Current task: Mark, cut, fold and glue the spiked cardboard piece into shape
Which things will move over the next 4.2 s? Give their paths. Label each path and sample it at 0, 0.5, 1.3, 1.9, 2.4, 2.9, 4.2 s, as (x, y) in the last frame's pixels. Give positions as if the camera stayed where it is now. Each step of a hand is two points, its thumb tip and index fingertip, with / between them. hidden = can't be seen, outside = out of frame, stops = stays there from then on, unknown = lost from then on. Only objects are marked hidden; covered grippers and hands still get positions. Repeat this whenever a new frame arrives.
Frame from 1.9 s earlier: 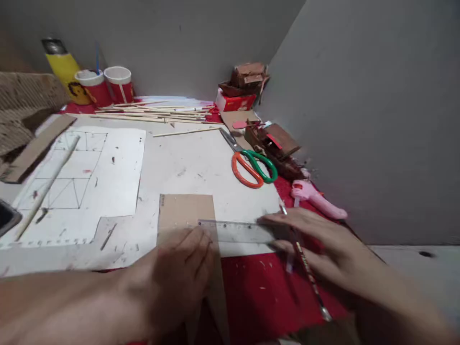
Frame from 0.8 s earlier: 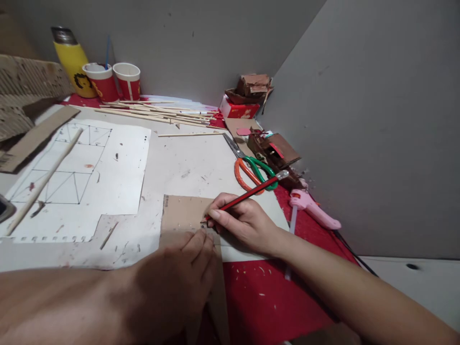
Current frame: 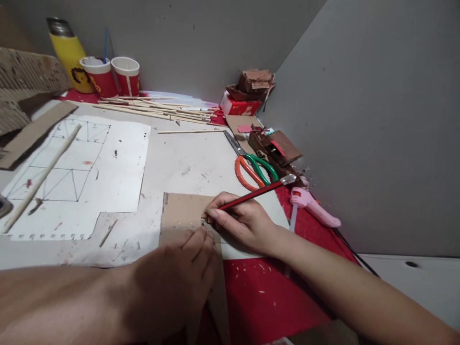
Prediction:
spiked brown cardboard piece: (198, 240) (198, 240) (198, 240) (198, 240) (195, 252) (193, 257) (201, 241)
clear plastic ruler: (214, 236) (215, 236) (227, 234) (228, 237) (258, 246) (227, 274) (273, 227)
red pencil: (249, 196) (251, 199) (289, 225) (271, 264) (330, 309) (282, 316) (333, 297)
left hand: (212, 290)/(217, 251) (211, 288)/(220, 253) (209, 288)/(220, 250) (188, 208)/(195, 181) (181, 215)/(186, 190) (188, 228)/(185, 197) (180, 198)/(171, 195)
right hand: (211, 211)/(210, 221) (211, 213)/(208, 222) (226, 209)/(212, 206) (251, 249)/(238, 233) (283, 276)/(276, 241) (255, 284)/(247, 253) (281, 263)/(275, 226)

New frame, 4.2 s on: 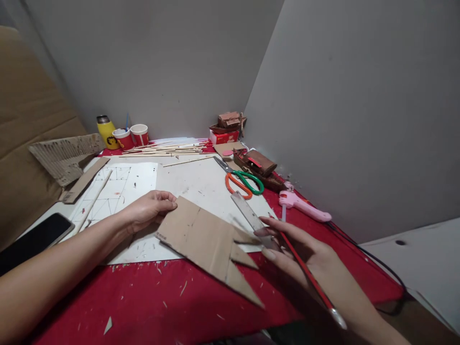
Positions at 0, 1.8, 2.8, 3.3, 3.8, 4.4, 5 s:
spiked brown cardboard piece: (204, 241) (217, 231) stops
clear plastic ruler: (253, 220) (202, 240) (208, 240) stops
red pencil: (303, 266) (222, 239) (227, 232) (227, 231) (228, 232) (229, 235) (227, 237)
left hand: (182, 206)/(176, 206) (173, 266)/(205, 247) (192, 250)/(197, 237) (190, 253)/(196, 235) (188, 254)/(193, 232) (188, 255)/(194, 231) (185, 258)/(192, 233)
right hand: (261, 245)/(257, 221) (222, 261)/(207, 244) (227, 259)/(214, 233) (236, 251)/(217, 233) (238, 248)/(218, 236) (238, 255)/(217, 236) (233, 255)/(216, 240)

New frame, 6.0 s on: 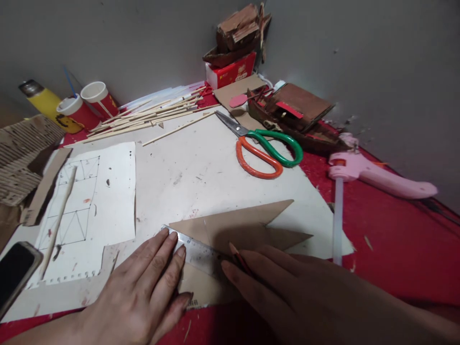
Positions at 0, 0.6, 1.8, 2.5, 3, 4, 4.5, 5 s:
right hand: (254, 294)/(222, 268) (254, 287)/(222, 264) (251, 281)/(221, 264) (256, 273)/(219, 259) (250, 282)/(219, 263) (251, 276)/(220, 262) (251, 283)/(219, 267) (254, 284)/(220, 267)

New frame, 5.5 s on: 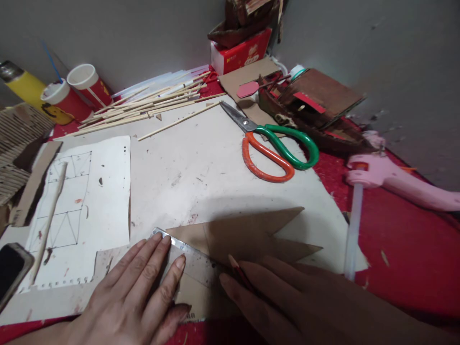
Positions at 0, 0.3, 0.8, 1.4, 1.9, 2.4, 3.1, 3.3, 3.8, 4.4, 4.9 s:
left hand: (179, 295)/(183, 263) (179, 294)/(183, 260) (179, 295)/(189, 262) (190, 314)/(189, 260) (184, 316)/(188, 260) (183, 316)/(189, 259) (180, 310)/(187, 258) (178, 306)/(189, 258) (178, 307)/(187, 256) (179, 304)/(190, 253) (184, 306)/(190, 255)
right hand: (256, 306)/(219, 278) (256, 306)/(219, 279) (252, 306)/(218, 279) (249, 306)/(216, 280) (244, 301)/(213, 273) (243, 305)/(213, 278) (245, 299)/(214, 275) (244, 305)/(212, 275) (241, 302)/(211, 274) stops

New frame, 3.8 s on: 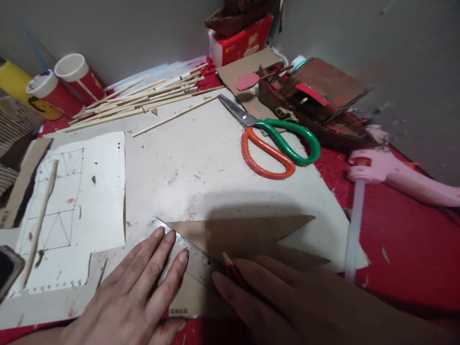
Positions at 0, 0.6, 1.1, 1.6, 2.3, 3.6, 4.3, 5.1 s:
spiked brown cardboard piece: (221, 257) (221, 257) (221, 257) (221, 257) (221, 257) (221, 257) (221, 265) (222, 266)
red pencil: (234, 270) (234, 270) (233, 270) (233, 271) (233, 271) (233, 272) (260, 273) (260, 274)
right hand: (240, 305)/(209, 275) (241, 302)/(211, 273) (241, 302)/(210, 275) (237, 302)/(208, 277) (237, 300)/(211, 277) (237, 301)/(210, 276) (232, 265)/(206, 236) (233, 263)/(207, 240)

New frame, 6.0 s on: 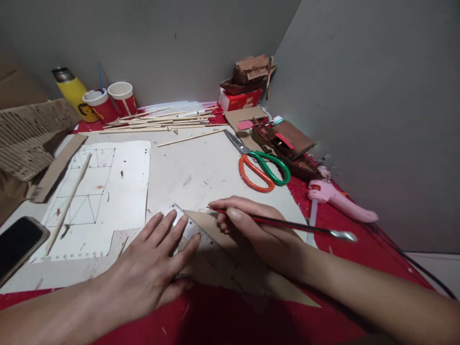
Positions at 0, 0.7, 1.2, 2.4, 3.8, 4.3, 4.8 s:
red pencil: (280, 223) (258, 210) (257, 205) (224, 194) (239, 203) (254, 230) (266, 243)
right hand: (224, 211)/(208, 212) (215, 204)/(204, 205) (213, 207)/(205, 203) (192, 204)/(194, 211) (207, 218)/(214, 231) (218, 232)/(221, 244) (224, 238)/(228, 254)

